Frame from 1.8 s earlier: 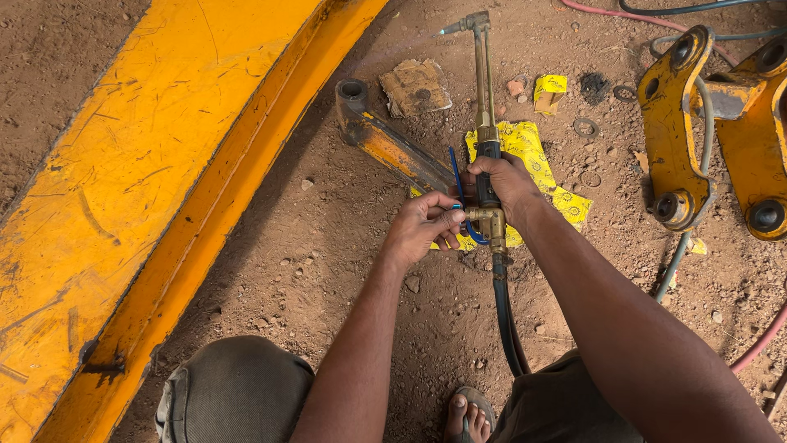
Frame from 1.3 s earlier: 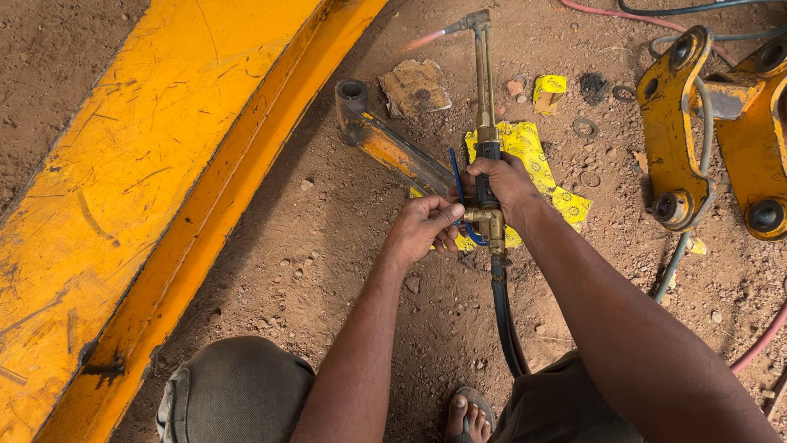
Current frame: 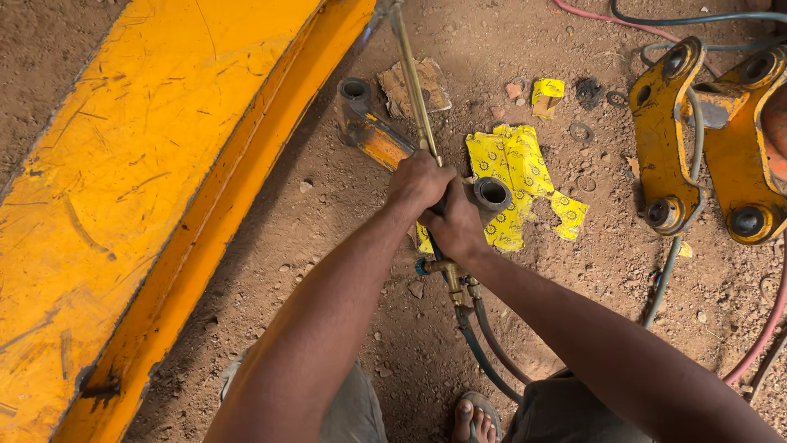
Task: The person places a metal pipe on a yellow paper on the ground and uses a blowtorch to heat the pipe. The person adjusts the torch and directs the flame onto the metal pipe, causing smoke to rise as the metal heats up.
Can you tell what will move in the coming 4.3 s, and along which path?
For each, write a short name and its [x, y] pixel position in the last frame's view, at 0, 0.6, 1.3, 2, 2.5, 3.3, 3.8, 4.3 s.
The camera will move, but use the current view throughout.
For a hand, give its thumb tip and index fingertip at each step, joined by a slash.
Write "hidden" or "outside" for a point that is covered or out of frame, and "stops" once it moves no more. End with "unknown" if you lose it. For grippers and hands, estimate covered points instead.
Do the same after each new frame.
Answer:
left hand: [455, 167]/[430, 172] [440, 177]/[428, 182] [433, 179]/[426, 184] stops
right hand: [422, 214]/[445, 179] [414, 196]/[413, 209] [411, 195]/[414, 208] [412, 197]/[417, 213] stops

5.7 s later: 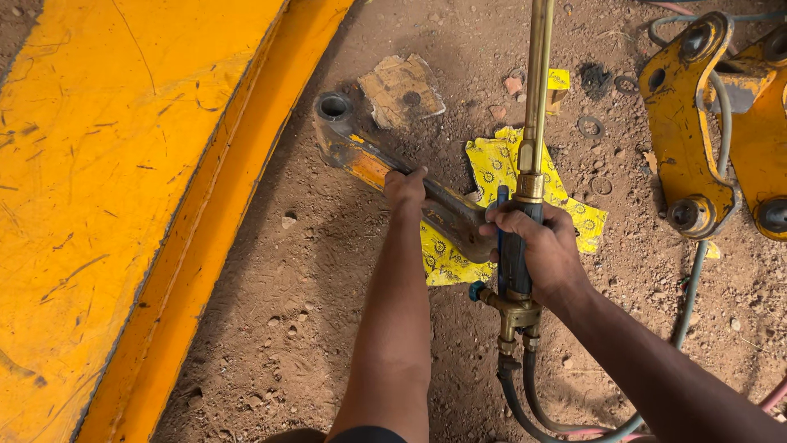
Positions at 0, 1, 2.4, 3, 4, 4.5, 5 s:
brass gas torch with hoses: [530, 172] [511, 185] [449, 209] [423, 246] [416, 224] stops
metal link arm with pipe ends: [401, 182] [398, 200] [403, 210] [395, 206] stops
left hand: [425, 164]/[407, 177] [417, 197]/[402, 200] [368, 159]/[382, 188] [437, 234]/[411, 228] [436, 235]/[419, 224] [436, 247]/[414, 228] [437, 246]/[418, 228]
right hand: [505, 218]/[492, 217] [491, 225]/[482, 222] [444, 256]/[444, 250] [429, 302]/[425, 285] [427, 286]/[430, 276] [422, 287]/[431, 282] [425, 288]/[429, 282]

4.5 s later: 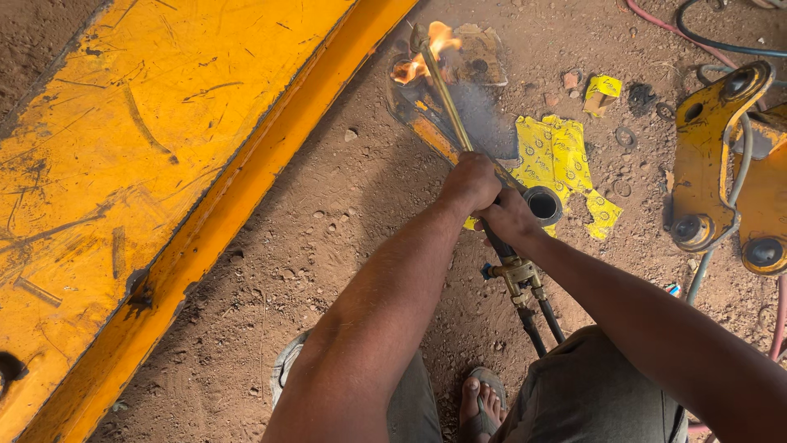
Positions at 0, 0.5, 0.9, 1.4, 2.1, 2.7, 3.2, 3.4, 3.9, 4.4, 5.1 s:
left hand: [487, 183]/[470, 167] [487, 184]/[473, 170] [491, 175]/[473, 167] [480, 181]/[471, 176] [487, 189]/[468, 175] stops
right hand: [472, 205]/[476, 210] [474, 207]/[474, 209] [479, 207]/[483, 211] [473, 213]/[485, 198] [475, 213]/[486, 190] [473, 212]/[486, 196] stops

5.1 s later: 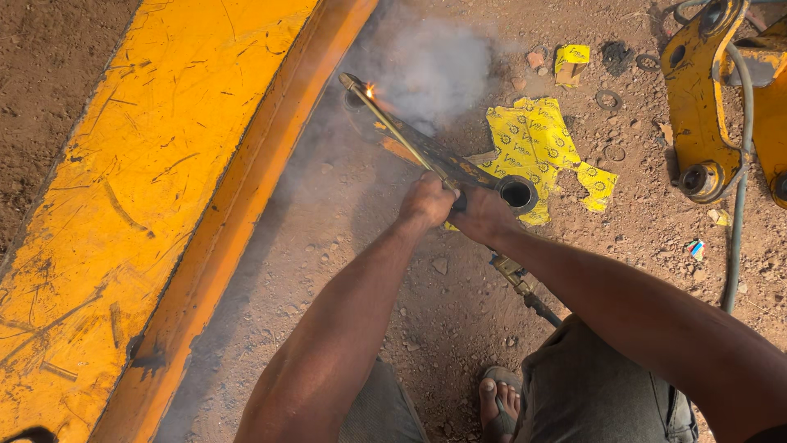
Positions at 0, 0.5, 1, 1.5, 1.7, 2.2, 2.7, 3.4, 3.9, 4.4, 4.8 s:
brass gas torch with hoses: [439, 176] [439, 176] [438, 177] [439, 177] [439, 178] [440, 178] [440, 177] [456, 179] [474, 145] [475, 148] [469, 153]
left hand: [456, 192]/[439, 185] [457, 193]/[438, 186] [456, 193]/[440, 190] [456, 193]/[438, 186] [455, 193]/[437, 186] [455, 193]/[440, 188] [455, 193]/[443, 187] [471, 193]/[454, 184] [505, 189]/[509, 155] [519, 202]/[526, 156] [509, 196]/[520, 153]
right hand: [446, 215]/[460, 199] [448, 216]/[462, 202] [450, 218]/[460, 198] [449, 216]/[460, 203] [449, 217]/[460, 204] [447, 215]/[459, 198] [447, 213]/[458, 199] [466, 207]/[468, 189] [489, 195]/[498, 178] [497, 198]/[491, 175] [493, 187]/[483, 180]

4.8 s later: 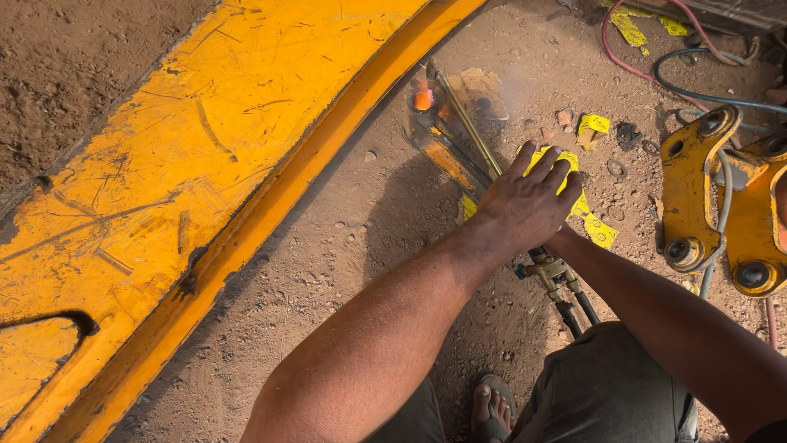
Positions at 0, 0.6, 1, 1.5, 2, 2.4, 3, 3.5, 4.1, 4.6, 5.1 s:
brass gas torch with hoses: [497, 175] [496, 177] [497, 178] [492, 178] [493, 188] [527, 164] [548, 160] [539, 162] [529, 165] [492, 178] [474, 185]
left hand: [556, 205]/[573, 171] [551, 206]/[566, 173] [547, 208]/[565, 174] [549, 207]/[563, 177] [572, 222]/[590, 196] [589, 226]/[610, 201] [465, 254]/[444, 233] [465, 243]/[443, 225] [452, 227]/[429, 206] [448, 231]/[424, 216] [440, 233]/[419, 210]
right hand: [513, 209]/[503, 201] [507, 229]/[508, 209] [499, 227]/[501, 208] [500, 231]/[499, 209] [501, 222]/[500, 209] [513, 205]/[517, 195] [532, 184]/[544, 189] [525, 188]/[537, 193] [518, 192]/[529, 195] [489, 208]/[499, 205] [475, 212]/[487, 209]

